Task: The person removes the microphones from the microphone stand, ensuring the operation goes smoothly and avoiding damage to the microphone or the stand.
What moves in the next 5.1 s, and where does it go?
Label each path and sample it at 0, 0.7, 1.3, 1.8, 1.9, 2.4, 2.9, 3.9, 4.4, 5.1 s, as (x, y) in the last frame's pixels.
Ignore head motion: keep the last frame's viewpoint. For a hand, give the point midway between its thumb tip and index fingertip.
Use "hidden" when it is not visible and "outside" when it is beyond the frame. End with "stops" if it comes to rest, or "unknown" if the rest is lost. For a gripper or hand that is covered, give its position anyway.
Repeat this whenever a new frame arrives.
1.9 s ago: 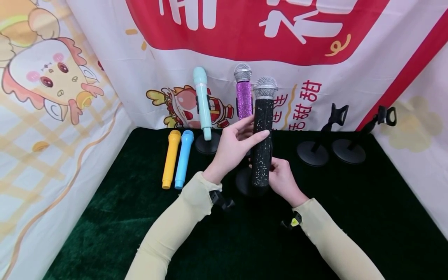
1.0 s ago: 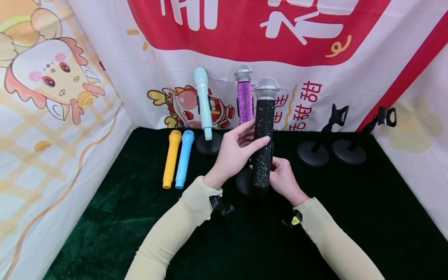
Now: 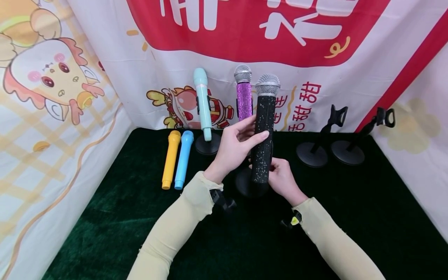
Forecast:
black glitter microphone: (264, 132) (264, 126) (265, 120) (264, 116) (264, 116) (264, 113) (264, 111) (264, 104) (264, 102) (264, 96)
left hand: (259, 122) (260, 116) (260, 112) (260, 109) (260, 108) (260, 104) (259, 102) (259, 94) (259, 90) (259, 84)

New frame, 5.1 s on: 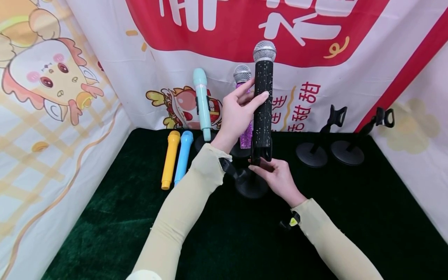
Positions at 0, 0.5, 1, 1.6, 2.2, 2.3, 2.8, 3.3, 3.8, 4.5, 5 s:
black glitter microphone: (263, 96) (263, 93) (262, 92) (245, 68) (225, 75) (221, 78) (188, 95) (163, 113) (153, 136) (153, 156) (156, 159)
left hand: (258, 85) (258, 81) (257, 81) (240, 60) (217, 67) (214, 71) (182, 87) (157, 105) (148, 128) (148, 148) (153, 149)

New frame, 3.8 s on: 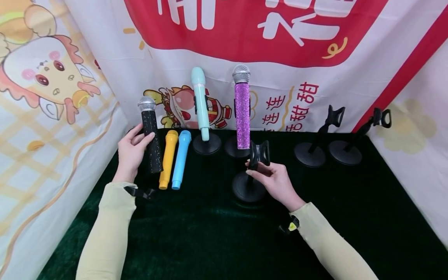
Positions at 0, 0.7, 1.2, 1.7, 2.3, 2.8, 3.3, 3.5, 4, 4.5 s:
black glitter microphone: (151, 135) (150, 156) (154, 158) stops
left hand: (146, 127) (146, 147) (151, 149) (149, 140) (182, 128) (222, 142) (253, 150) stops

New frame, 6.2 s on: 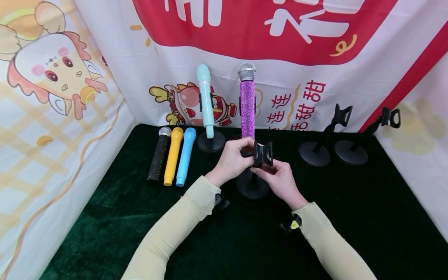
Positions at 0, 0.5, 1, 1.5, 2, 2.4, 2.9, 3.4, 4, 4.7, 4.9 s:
purple glitter microphone: (248, 106) (248, 106) (248, 106) (248, 106) (248, 106) (248, 106) (248, 106) (248, 106) (250, 112) (247, 141) (249, 147)
black microphone stand with round base: (255, 173) (255, 173) (256, 173) (259, 171) (280, 158) (283, 143) stops
black microphone stand with round base: (240, 144) (240, 144) (240, 144) (240, 144) (240, 144) (240, 144) (240, 144) (241, 144) (241, 148) (255, 173) (256, 177)
left hand: (258, 152) (257, 154) (257, 154) (238, 155) (233, 148) (237, 137) (238, 128) (241, 127) (243, 128) (242, 158) (242, 162)
right hand: (250, 164) (250, 164) (250, 164) (253, 162) (275, 147) (279, 132) (279, 128) stops

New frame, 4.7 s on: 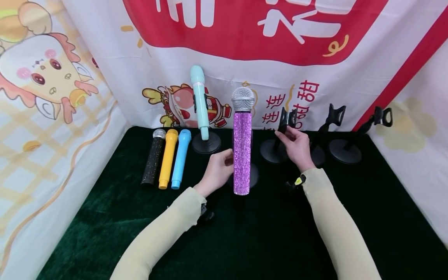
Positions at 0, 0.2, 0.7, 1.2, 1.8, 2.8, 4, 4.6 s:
purple glitter microphone: (242, 142) (244, 148) (245, 145) (245, 145) (245, 145) (245, 145) (245, 139) (245, 133)
black microphone stand with round base: (251, 174) (252, 178) (235, 183) (235, 183) (235, 177) stops
left hand: (238, 159) (238, 163) (238, 163) (238, 163) (222, 136) (241, 130) (242, 123) (242, 117)
right hand: (273, 129) (273, 129) (275, 134) (271, 145) (248, 158) (238, 157) stops

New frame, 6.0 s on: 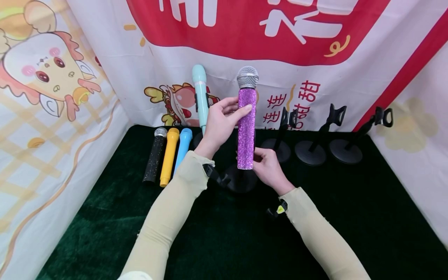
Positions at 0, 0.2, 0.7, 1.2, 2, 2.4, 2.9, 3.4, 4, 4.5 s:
purple glitter microphone: (246, 120) (246, 119) (247, 120) (246, 121) (247, 120) (247, 117) (247, 112) (247, 104) (246, 98) (247, 94)
left hand: (243, 102) (243, 102) (243, 107) (241, 120) (243, 120) (243, 117) (244, 111) (243, 102) (241, 96) (241, 92)

